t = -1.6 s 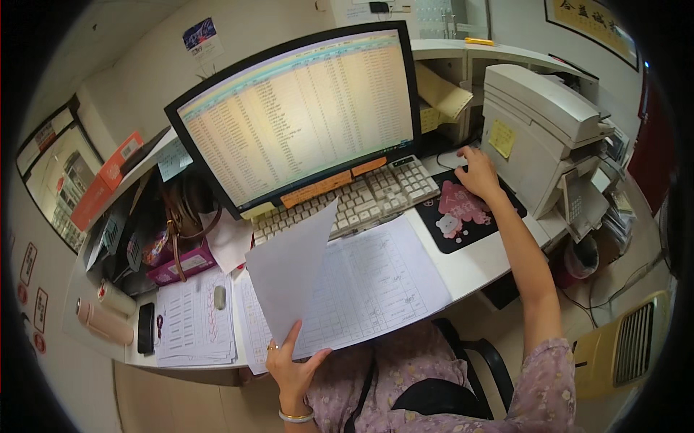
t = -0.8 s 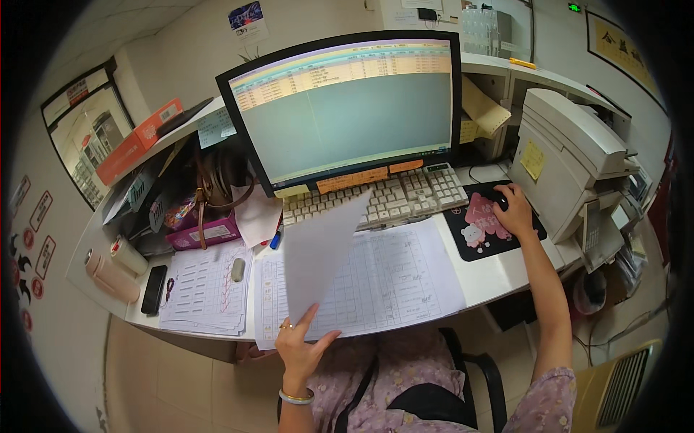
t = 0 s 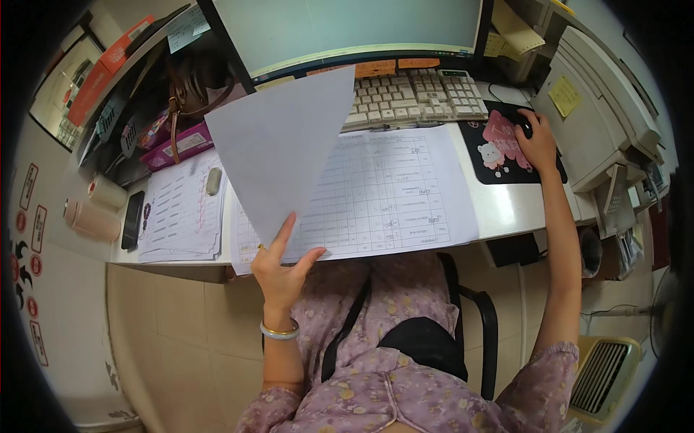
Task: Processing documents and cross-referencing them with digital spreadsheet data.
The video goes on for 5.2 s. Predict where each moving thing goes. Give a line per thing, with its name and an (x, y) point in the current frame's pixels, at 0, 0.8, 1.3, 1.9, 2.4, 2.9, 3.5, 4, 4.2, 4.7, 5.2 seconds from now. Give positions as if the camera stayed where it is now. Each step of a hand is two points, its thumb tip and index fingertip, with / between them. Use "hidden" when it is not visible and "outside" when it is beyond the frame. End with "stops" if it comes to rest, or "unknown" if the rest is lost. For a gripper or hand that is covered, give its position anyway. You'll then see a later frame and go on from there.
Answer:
left hand: (321, 249)/(288, 216) (317, 243)/(286, 211) (313, 244)/(292, 218) stops

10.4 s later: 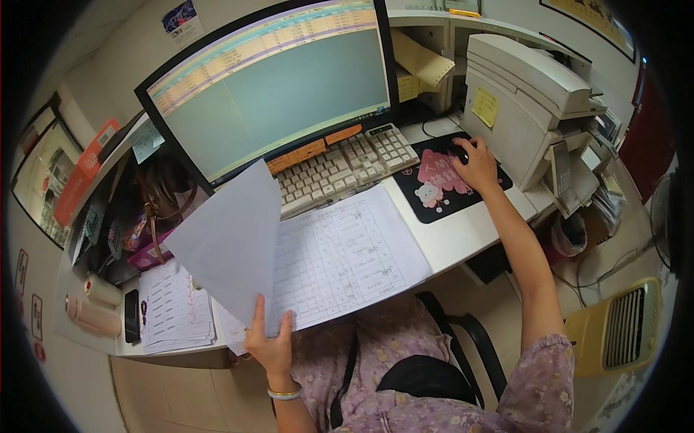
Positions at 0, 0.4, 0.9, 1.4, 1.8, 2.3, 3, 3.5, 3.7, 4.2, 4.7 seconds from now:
right hand: (454, 160)/(454, 143) (454, 158)/(454, 142) (453, 157)/(453, 141) (453, 157)/(454, 141) (453, 158)/(453, 142) (455, 159)/(456, 143) (455, 155)/(456, 139) (416, 163)/(408, 154) (401, 167)/(391, 157) (455, 155)/(455, 136) (450, 161)/(449, 143)

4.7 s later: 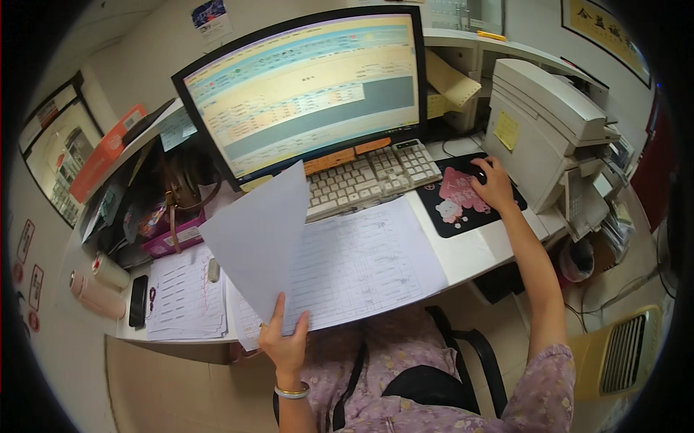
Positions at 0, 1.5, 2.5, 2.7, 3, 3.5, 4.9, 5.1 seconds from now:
stapled stack of printed forms: (327, 271) (328, 272) (342, 270) (342, 275) (325, 274) (328, 276) (343, 278) (345, 275)
left hand: (302, 314)/(279, 295) (272, 321)/(271, 296) (323, 322)/(304, 288) (315, 309)/(310, 287) (257, 295)/(252, 280) (249, 305)/(235, 284) (314, 316)/(311, 311) (313, 314)/(307, 313)
right hand: (472, 181)/(472, 163) (476, 173)/(478, 155) (416, 269)/(418, 264) (395, 251)/(398, 237) (424, 283)/(415, 250) (424, 291)/(426, 282) (417, 250)/(422, 236) (429, 228)/(425, 261)

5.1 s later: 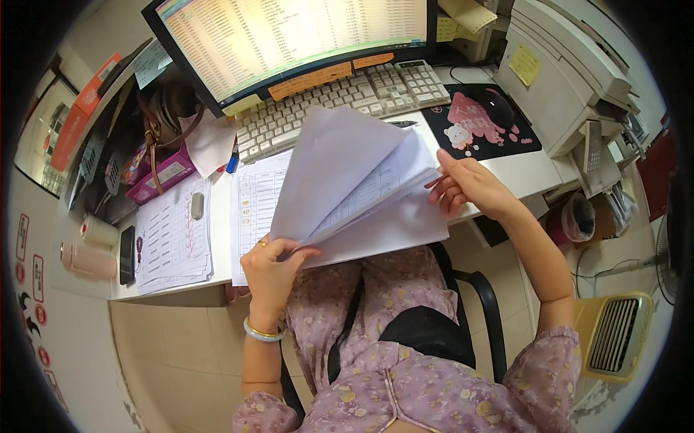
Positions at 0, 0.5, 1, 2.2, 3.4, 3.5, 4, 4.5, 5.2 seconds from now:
stapled stack of printed forms: (338, 201) (326, 201) (315, 204) (319, 203) (323, 204) (322, 204) (300, 208) (311, 205) (307, 205)
left hand: (303, 248)/(296, 247) (248, 232)/(240, 233) (221, 245)/(206, 240) (258, 249)/(232, 236) (256, 238)/(252, 230) (247, 239)/(239, 230) (231, 255)/(217, 233) (249, 250)/(216, 238) (253, 251)/(233, 236)
right hand: (437, 151)/(429, 188) (427, 196)/(441, 207) (426, 198)/(444, 206) (427, 204)/(443, 197) (418, 208)/(410, 185) (426, 246)/(417, 218) (455, 153)/(455, 138) (481, 103)/(486, 84) (479, 110)/(480, 93)

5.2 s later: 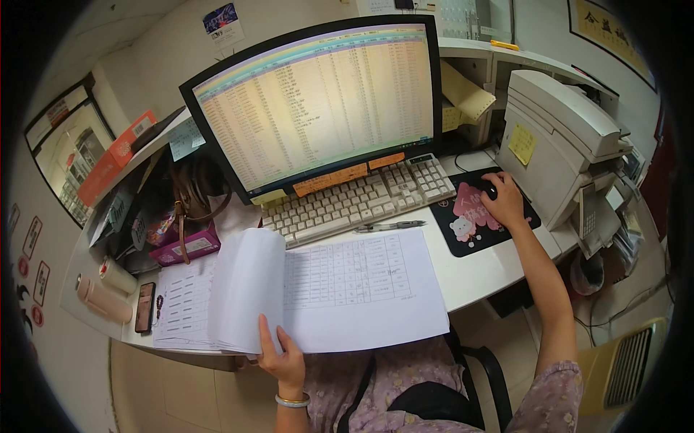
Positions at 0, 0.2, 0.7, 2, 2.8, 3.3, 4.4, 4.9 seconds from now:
left hand: (274, 331)/(257, 316) (274, 330)/(257, 316) (272, 330)/(256, 315) (310, 333)/(268, 313) (312, 331)/(272, 311) unknown
right hand: (481, 195)/(482, 177) (486, 192)/(489, 176) (484, 191)/(486, 176) (449, 167)/(444, 154) (452, 179)/(447, 167) (441, 188)/(432, 181) (427, 186)/(421, 170) (438, 176)/(435, 168)

